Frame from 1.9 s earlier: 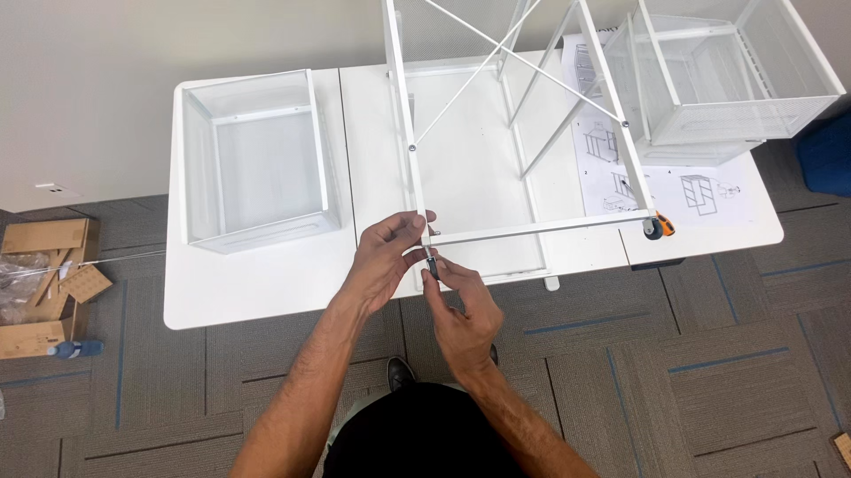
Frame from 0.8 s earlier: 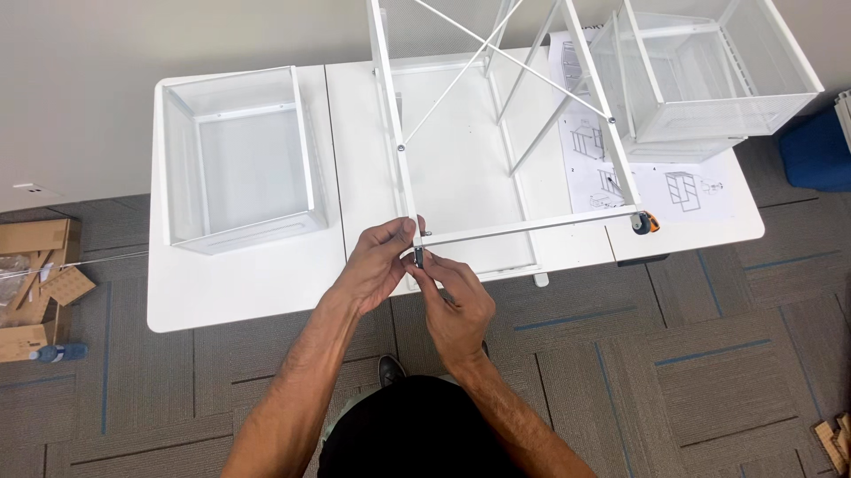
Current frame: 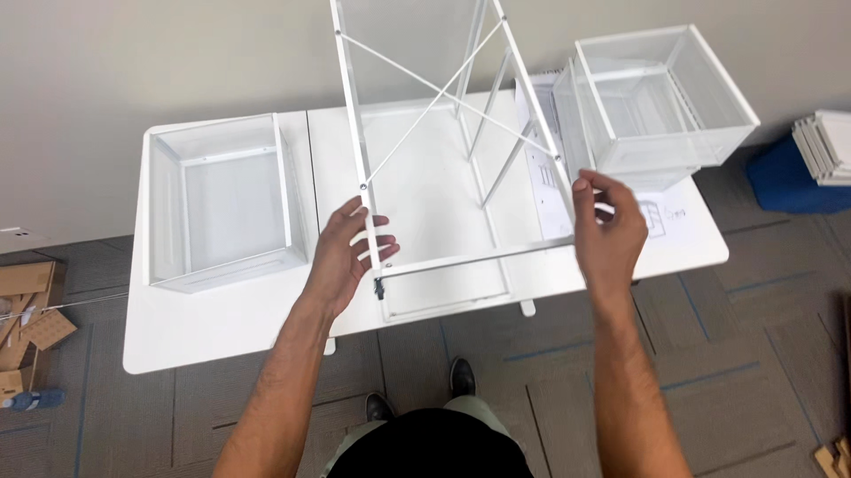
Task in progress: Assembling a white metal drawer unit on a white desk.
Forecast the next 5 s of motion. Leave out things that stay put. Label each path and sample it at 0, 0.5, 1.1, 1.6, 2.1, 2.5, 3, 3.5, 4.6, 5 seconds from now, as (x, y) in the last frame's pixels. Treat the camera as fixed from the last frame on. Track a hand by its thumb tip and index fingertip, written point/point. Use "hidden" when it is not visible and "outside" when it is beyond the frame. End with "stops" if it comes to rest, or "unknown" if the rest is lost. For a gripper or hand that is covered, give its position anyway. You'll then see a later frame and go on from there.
white metal drawer unit frame: (445, 139) (439, 141) (459, 137) (458, 115) (453, 113) (449, 104) (467, 79) (465, 97) (452, 85) (456, 65)
left hand: (364, 211)/(363, 203) (363, 178)/(369, 177) (374, 210)/(385, 200) (374, 224)/(382, 217) (375, 242)/(384, 240) (382, 253)/(386, 251) (440, 263)/(434, 257) (436, 267)/(420, 250) (322, 123)/(324, 110) (358, 188)/(345, 178)
right hand: (578, 180)/(583, 177) (545, 133)/(531, 143) (590, 152)/(565, 155) (586, 170)/(565, 176) (564, 198)/(551, 197) (548, 205)/(540, 200) (547, 179)/(546, 180) (556, 196)/(565, 178) (478, 254)/(482, 238) (539, 197)/(548, 178)

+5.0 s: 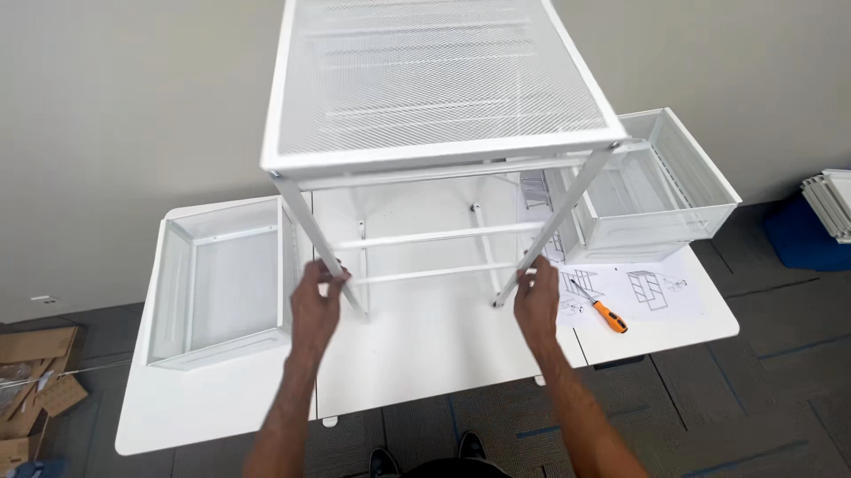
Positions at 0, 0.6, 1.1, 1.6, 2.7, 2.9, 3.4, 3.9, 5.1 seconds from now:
white metal drawer unit frame: (436, 159) (428, 176) (434, 180) (465, 174) stops
white mesh drawer: (223, 283) (223, 283) (223, 283) (223, 283) (223, 283) (223, 283) (223, 283) (235, 283) (430, 462)
left hand: (345, 274)/(334, 264) (324, 274)/(318, 278) (323, 247)/(323, 234) (376, 302)/(371, 288) (397, 381)/(376, 360) (391, 389)/(370, 380) (188, 377)/(165, 376) (187, 348)/(174, 356) outside
right hand: (527, 274)/(534, 256) (449, 364)/(460, 328) (471, 342)/(473, 333) (531, 299)/(533, 295) (527, 358)/(519, 356) (519, 358)/(512, 356) (346, 351)/(350, 343) (291, 318)/(309, 313) outside/(519, 458)

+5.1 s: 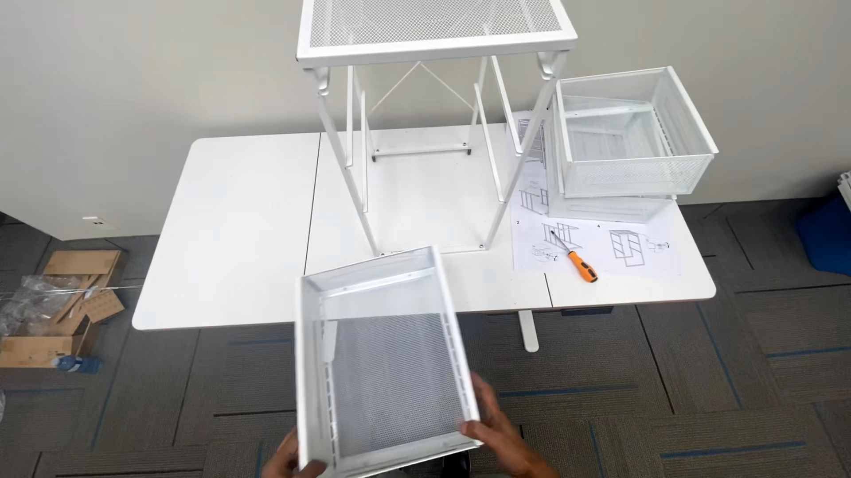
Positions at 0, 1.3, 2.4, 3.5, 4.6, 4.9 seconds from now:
white mesh drawer: (383, 361) (439, 300) (437, 300) (432, 219) (420, 178) (422, 166)
left hand: (321, 461)/(315, 422) (385, 360)/(369, 321) (379, 362)/(367, 319) (359, 251)/(369, 252) (376, 232)/(353, 227) (364, 266)/(347, 254)
right hand: (461, 426)/(465, 371) (515, 362)/(522, 326) (509, 372)/(518, 332) (480, 290)/(503, 252) (480, 230)/(496, 224) (492, 256)/(513, 238)

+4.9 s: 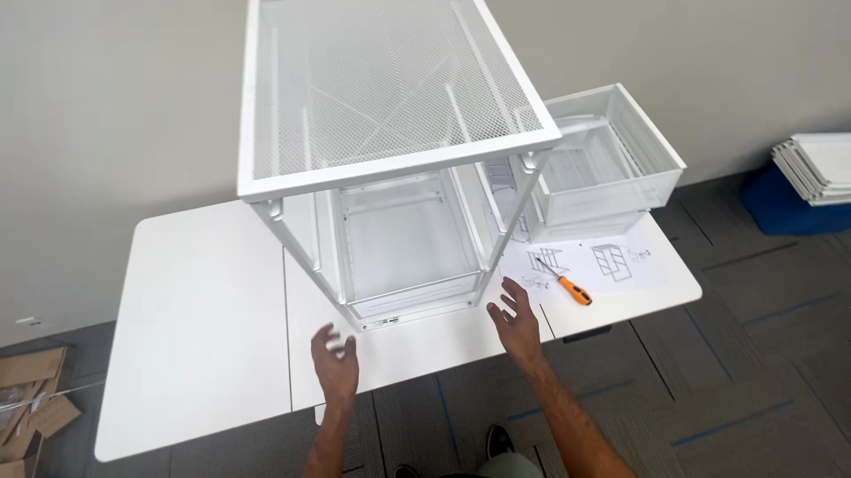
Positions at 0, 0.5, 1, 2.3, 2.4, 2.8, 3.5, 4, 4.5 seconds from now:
white mesh drawer: (598, 154) (598, 154) (600, 152) (552, 424) (517, 425) (443, 395) (429, 368) (435, 363) (437, 360)
left hand: (356, 337)/(334, 325) (520, 302)/(516, 298) (541, 191)/(522, 193) outside/(451, 438) outside/(414, 449) outside/(334, 436) outside/(330, 408) (359, 475)/(331, 407) (364, 474)/(333, 409)
right hand: (490, 305)/(506, 280) (611, 243)/(621, 233) (662, 155)/(670, 167) unknown

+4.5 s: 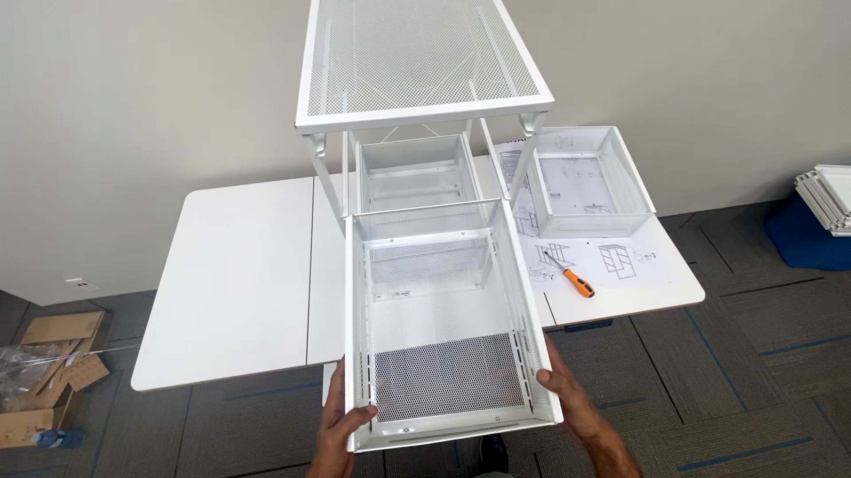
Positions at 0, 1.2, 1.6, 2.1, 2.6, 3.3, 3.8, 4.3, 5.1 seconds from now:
white mesh drawer: (445, 321) (426, 197) (425, 186) (415, 176) stops
white mesh drawer: (589, 181) (589, 181) (589, 181) (589, 181) (601, 164) (638, 181) (586, 346) (488, 367) (439, 294)
left hand: (372, 409)/(349, 356) (381, 252)/(336, 223) (377, 240)/(343, 228) (471, 326)/(470, 316) (544, 220)/(523, 222) (554, 248)/(547, 234) (493, 398)/(497, 367) (364, 414)/(390, 407) (347, 433)/(332, 340)
right hand: (539, 372)/(528, 330) (484, 240)/(515, 215) (497, 222)/(519, 211) (582, 262)/(571, 268) (647, 218)/(652, 227) (701, 240)/(687, 232) (671, 450)/(663, 399) (593, 476)/(603, 423) (570, 385)/(551, 324)

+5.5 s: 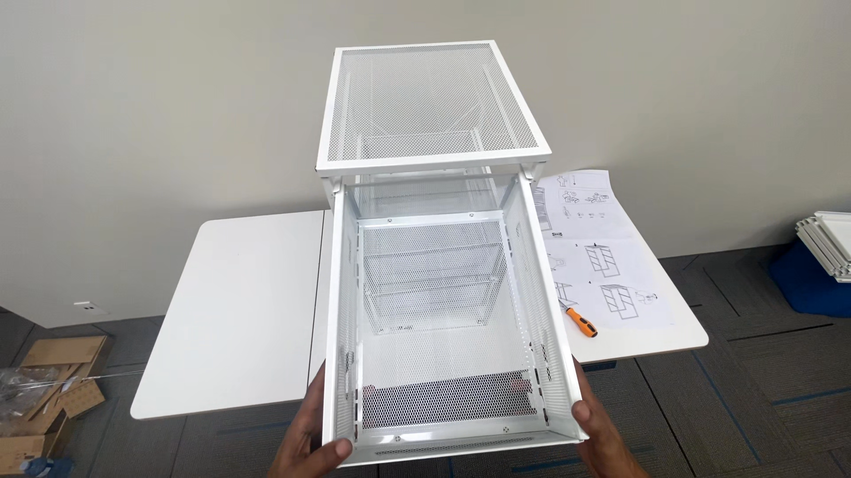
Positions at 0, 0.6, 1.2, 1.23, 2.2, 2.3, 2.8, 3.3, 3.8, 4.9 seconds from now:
white metal drawer unit frame: (431, 166) (431, 166) (431, 166) (431, 166) (423, 191) (421, 192) (421, 189) (427, 190) (429, 188) (425, 194)
white mesh drawer: (445, 316) (444, 262) (432, 201) (432, 199) (429, 181) stops
left hand: (348, 440)/(336, 357) (369, 358)/(339, 290) (370, 244)/(320, 217) (371, 240)/(321, 214) (378, 306)/(357, 288) (376, 307)/(358, 296) (377, 304)/(360, 300) (385, 311)/(355, 292) (367, 232)/(337, 226) (377, 259)/(347, 251)
right hand: (578, 406)/(552, 348) (530, 336)/(542, 324) (498, 233)/(536, 204) (497, 229)/(535, 200) (482, 299)/(502, 276) (484, 295)/(502, 280) (484, 294)/(499, 290) (481, 301)/(504, 276) (504, 223)/(517, 225) (496, 261)/(512, 261)

